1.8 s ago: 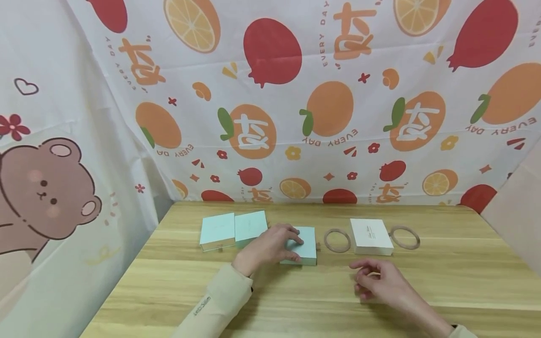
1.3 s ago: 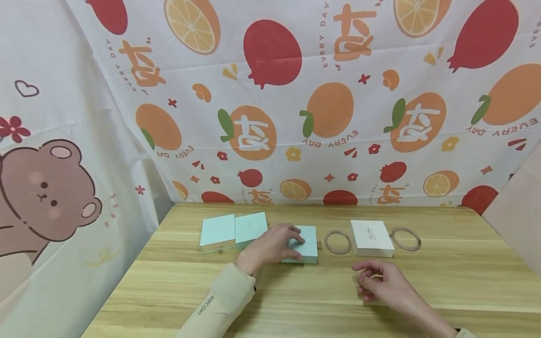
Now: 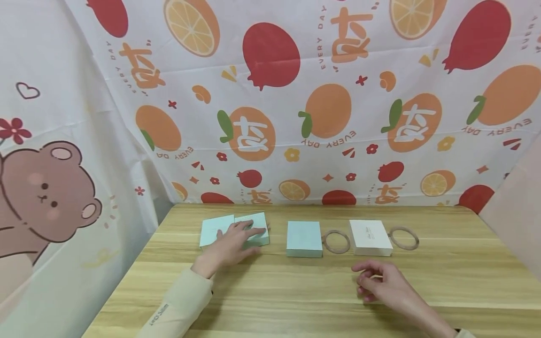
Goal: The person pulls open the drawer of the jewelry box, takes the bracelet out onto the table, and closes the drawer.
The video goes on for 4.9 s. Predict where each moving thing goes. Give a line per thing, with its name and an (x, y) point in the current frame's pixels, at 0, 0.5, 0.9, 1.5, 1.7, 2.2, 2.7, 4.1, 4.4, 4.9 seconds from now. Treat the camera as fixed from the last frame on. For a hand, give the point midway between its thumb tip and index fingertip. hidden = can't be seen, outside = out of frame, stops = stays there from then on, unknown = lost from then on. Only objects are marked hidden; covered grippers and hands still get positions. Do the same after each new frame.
mint green drawer jewelry box: (251, 229) (242, 233) (247, 250) (266, 277) (272, 283) (281, 289) (282, 289) (290, 298) (284, 298) (282, 299)
left hand: (249, 241) (230, 245) (237, 262) (255, 294) (261, 302) (272, 300) (271, 299) (279, 308) (274, 308) (271, 309)
right hand: (341, 277) (341, 278) (338, 278) (339, 280) (338, 281) (332, 285) (318, 286) (297, 299) (292, 297) (291, 299)

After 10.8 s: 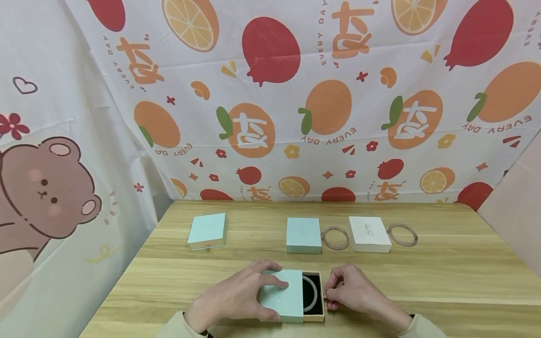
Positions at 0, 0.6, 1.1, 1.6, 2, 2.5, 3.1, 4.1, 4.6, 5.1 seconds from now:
pale translucent bangle bracelet: (308, 293) (308, 293) (308, 293) (308, 293) (308, 293) (308, 293) (314, 293) (316, 296) (323, 290) (324, 283)
right hand: (314, 297) (316, 298) (318, 297) (323, 297) (323, 289) (310, 277) (306, 287) (308, 285) (316, 278) (317, 273)

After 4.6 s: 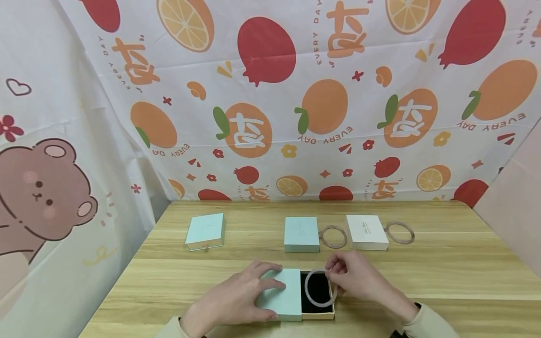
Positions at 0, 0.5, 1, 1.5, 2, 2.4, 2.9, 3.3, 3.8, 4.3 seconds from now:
mint green drawer jewelry box: (294, 294) (294, 294) (284, 289) stops
pale translucent bangle bracelet: (320, 288) (322, 281) (319, 263) (311, 247) (298, 239) (290, 235) (281, 237) (275, 238) (269, 239) (269, 238)
left hand: (268, 305) (267, 308) (255, 301) (256, 302) (259, 303) stops
right hand: (313, 276) (315, 272) (315, 256) (305, 241) (291, 234) (277, 228) (265, 228) (258, 230) (259, 242) (258, 243)

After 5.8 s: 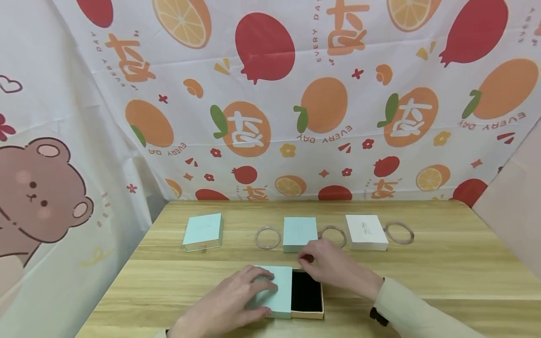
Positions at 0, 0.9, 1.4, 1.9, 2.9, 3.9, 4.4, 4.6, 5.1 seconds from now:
mint green drawer jewelry box: (285, 292) (289, 299) (287, 297) (280, 287) (280, 293) (276, 291) (271, 290) stops
right hand: (285, 264) (311, 287) (309, 288) (300, 280) (296, 285) (287, 283) (278, 283) stops

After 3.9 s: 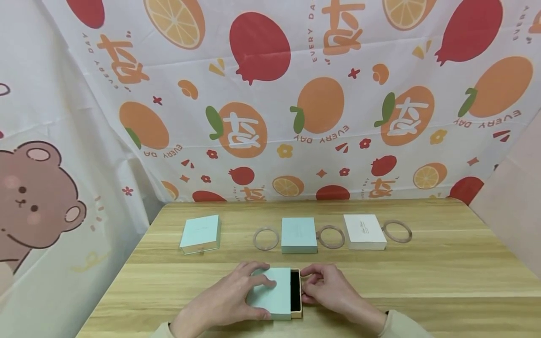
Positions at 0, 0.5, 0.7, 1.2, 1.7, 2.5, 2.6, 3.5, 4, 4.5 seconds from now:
mint green drawer jewelry box: (275, 293) (270, 292) (269, 293) (269, 293) (269, 292) (263, 288) (257, 282) (234, 256) (230, 243) (233, 238)
left hand: (261, 303) (260, 303) (259, 303) (260, 303) (261, 303) (257, 298) (250, 293) (220, 264) (216, 251) (218, 245)
right hand: (286, 284) (277, 284) (276, 285) (275, 284) (276, 285) (304, 280) (306, 280) (310, 279) stops

